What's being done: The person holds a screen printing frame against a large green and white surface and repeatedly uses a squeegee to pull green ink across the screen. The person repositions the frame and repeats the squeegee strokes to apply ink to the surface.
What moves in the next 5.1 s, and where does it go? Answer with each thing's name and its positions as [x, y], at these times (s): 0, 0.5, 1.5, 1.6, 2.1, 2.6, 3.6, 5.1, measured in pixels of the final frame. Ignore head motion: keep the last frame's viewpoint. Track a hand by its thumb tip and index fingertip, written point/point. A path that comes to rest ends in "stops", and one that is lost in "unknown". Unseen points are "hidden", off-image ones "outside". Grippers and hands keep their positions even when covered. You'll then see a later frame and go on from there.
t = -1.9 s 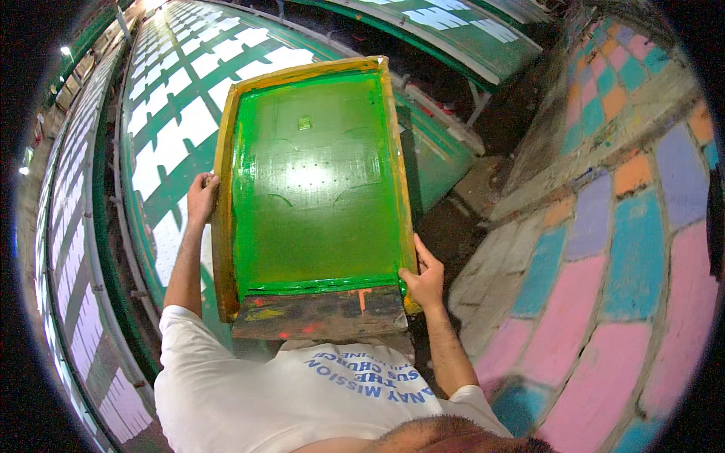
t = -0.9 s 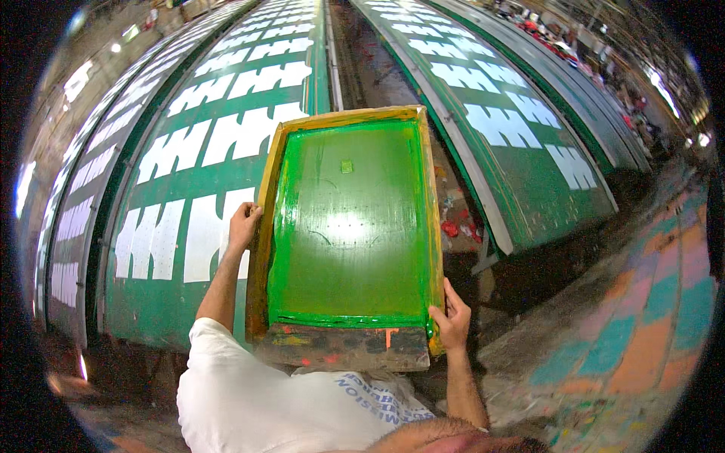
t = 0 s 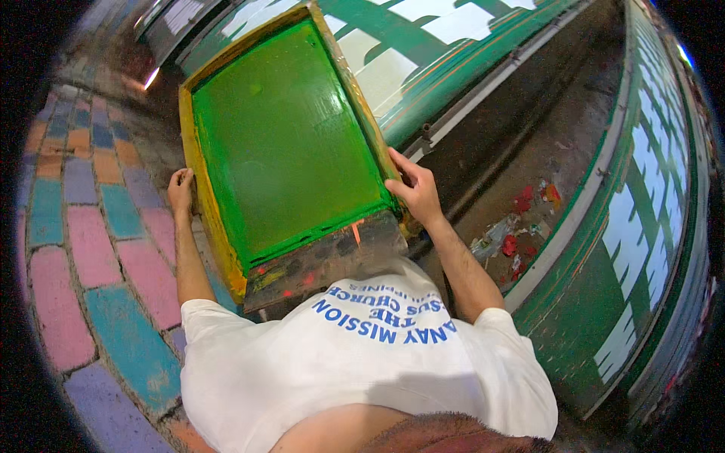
yellow wooden printing frame with green screen: [285, 145] [280, 138] [341, 99] [342, 99] [332, 106] [341, 96] [338, 94] [331, 96]
paint-stained wooden squeegee: [325, 260] [344, 217] [406, 157] [402, 157] [407, 136] [390, 131] [376, 132] [279, 31]
left hand: [190, 169]/[187, 169] [193, 176]/[188, 182] [243, 135]/[234, 144] [244, 137]/[235, 146] [251, 134]/[239, 145] [254, 122]/[246, 132] [253, 122]/[251, 126] [249, 134]/[255, 140]
right hand: [388, 184]/[392, 152] [373, 119]/[371, 94] [435, 67]/[424, 56] [431, 66]/[424, 53] [436, 138]/[411, 132] [416, 109]/[408, 107] [393, 118]/[376, 114] [278, 30]/[278, 29]

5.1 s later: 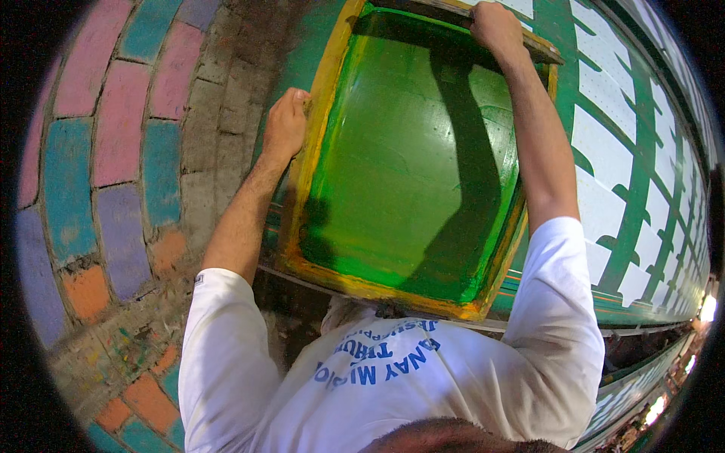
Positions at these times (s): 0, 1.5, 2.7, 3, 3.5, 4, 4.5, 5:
yellow wooden printing frame with green screen: [413, 149] [422, 154] [431, 152] [503, 168] [583, 221] [547, 199] [557, 210] [570, 215]
paint-stained wooden squeegee: [476, 20] [400, 264] [393, 297] [470, 310] [551, 326] [552, 324] [548, 319] [581, 229]
left hand: [299, 91]/[304, 96] [328, 68]/[318, 64] [292, 79]/[285, 77] [352, 71]/[340, 68] [522, 143]/[502, 130] [511, 133]/[487, 120] [515, 131]/[494, 115] [526, 144]/[512, 139]
right hand: [476, 19]/[478, 18] [415, 279]/[413, 273] [487, 281]/[509, 256] [546, 281]/[561, 259] [593, 296]/[603, 280] [584, 319]/[593, 302] [549, 324]/[554, 310] [582, 238]/[582, 232]

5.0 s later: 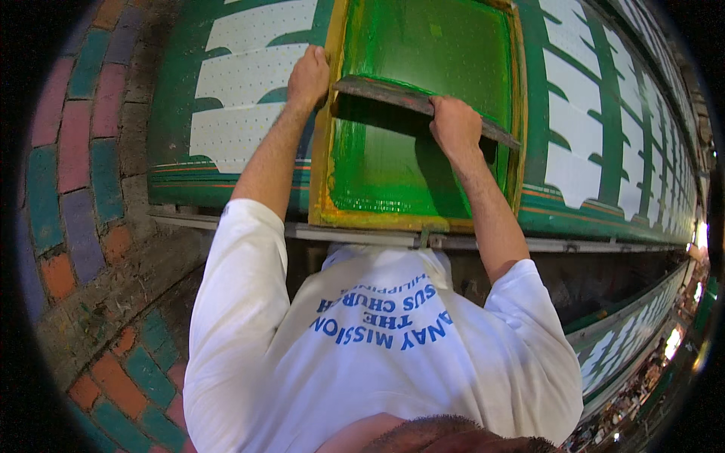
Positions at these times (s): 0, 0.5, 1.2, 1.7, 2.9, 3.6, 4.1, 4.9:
yellow wooden printing frame with green screen: [421, 102] [420, 98] [418, 112] [421, 112] [436, 109] [433, 92] [543, 122] [577, 143]
paint-stained wooden squeegee: [428, 105] [435, 2] [445, 7] [432, 164] [419, 221] [414, 225] [531, 226] [566, 233]
left hand: [320, 49]/[318, 54] [313, 56]/[311, 63] [313, 53]/[311, 59] [320, 46]/[315, 50] [316, 50]/[301, 50] [304, 56]/[292, 56] [458, 54]/[437, 47] [516, 88]/[497, 82]
right hand: [440, 118]/[439, 111] [441, 5]/[444, 2] [446, 7]/[450, 5] [451, 170]/[444, 159] [510, 187]/[521, 171] [505, 190]/[515, 170] [582, 194]/[587, 181] [598, 216]/[602, 203]

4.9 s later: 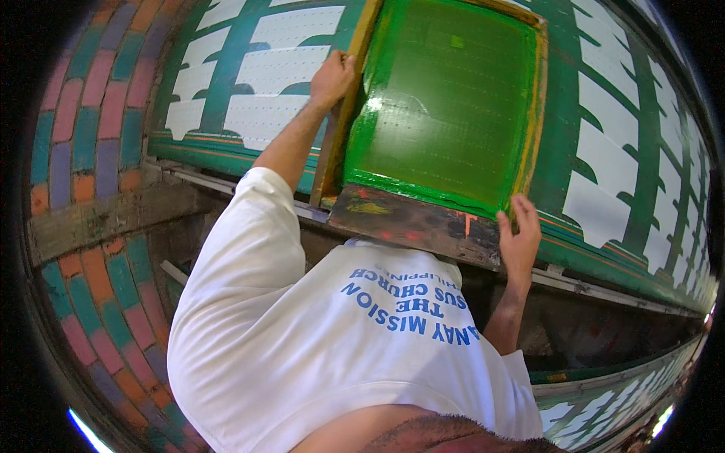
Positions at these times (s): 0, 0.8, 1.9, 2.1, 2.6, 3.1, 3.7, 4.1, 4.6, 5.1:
yellow wooden printing frame with green screen: [444, 104] [442, 123] [436, 109] [437, 109] [433, 125] [441, 121] [445, 119] [449, 109] [450, 111] [542, 137]
paint-stained wooden squeegee: [417, 224] [424, 218] [468, 9] [471, 4] [456, 69] [423, 204] [418, 225] [415, 223] [411, 228] [507, 249]
left hand: [352, 57]/[344, 57] [361, 53]/[358, 53] [342, 58]/[341, 64] [341, 59]/[340, 65] [346, 53]/[341, 57] [354, 50]/[350, 54] [352, 48]/[341, 47] [347, 50]/[336, 53] [337, 55]/[329, 57] [437, 49]/[422, 48]
right hand: [498, 215]/[511, 197] [440, 238]/[432, 209] [467, 10]/[465, 5] [472, 6]/[476, 4] [463, 74]/[457, 67] [439, 215]/[431, 190] [421, 244]/[421, 220] [515, 202]/[528, 192] [508, 211]/[519, 196] [588, 227]/[594, 216]

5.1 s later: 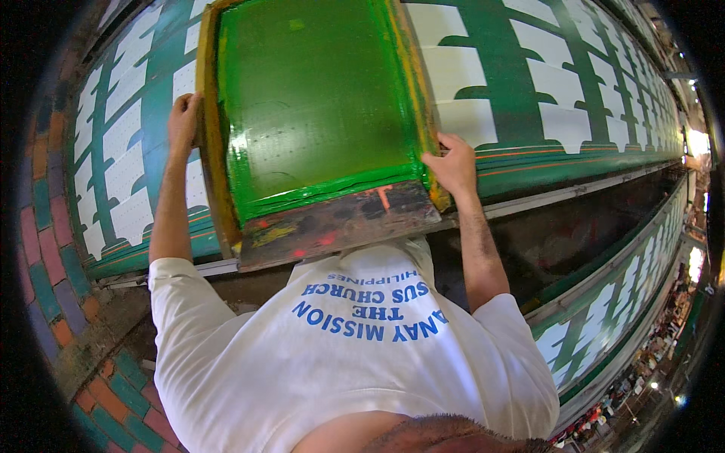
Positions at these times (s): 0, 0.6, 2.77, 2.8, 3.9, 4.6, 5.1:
yellow wooden printing frame with green screen: [315, 100] [419, 94] [413, 98] [412, 98] [415, 108] [415, 102] [406, 105]
paint-stained wooden squeegee: [338, 226] [437, 207] [396, 14] [396, 11] [433, 83] [439, 196] [439, 198]
left hand: [197, 94]/[195, 97] [297, 68]/[281, 74] [298, 78]/[298, 87] [299, 79]/[298, 87] [302, 68]/[296, 76] [309, 63]/[293, 67] [297, 65]/[282, 68]
right hand: [425, 153]/[433, 136] [501, 154]/[505, 137] [402, 15]/[402, 11] [401, 16]/[403, 12] [437, 87]/[441, 87] [445, 198]/[439, 189] [439, 198]/[439, 195]

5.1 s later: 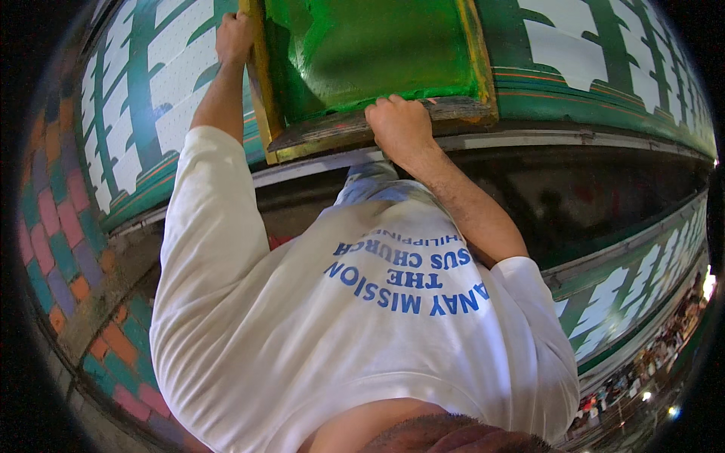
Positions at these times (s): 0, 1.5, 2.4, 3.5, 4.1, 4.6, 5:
yellow wooden printing frame with green screen: [368, 32] outside [553, 28] [542, 49] [545, 32] [542, 23] [543, 23]
paint-stained wooden squeegee: [379, 122] [497, 118] [563, 126] [569, 109] [553, 34] outside outside
left hand: [241, 13]/[233, 18] outside outside outside outside outside outside
right hand: [379, 122]/[380, 119] [569, 75]/[571, 62] [608, 104]/[610, 83] [599, 115]/[586, 105] [564, 43]/[557, 28] outside outside

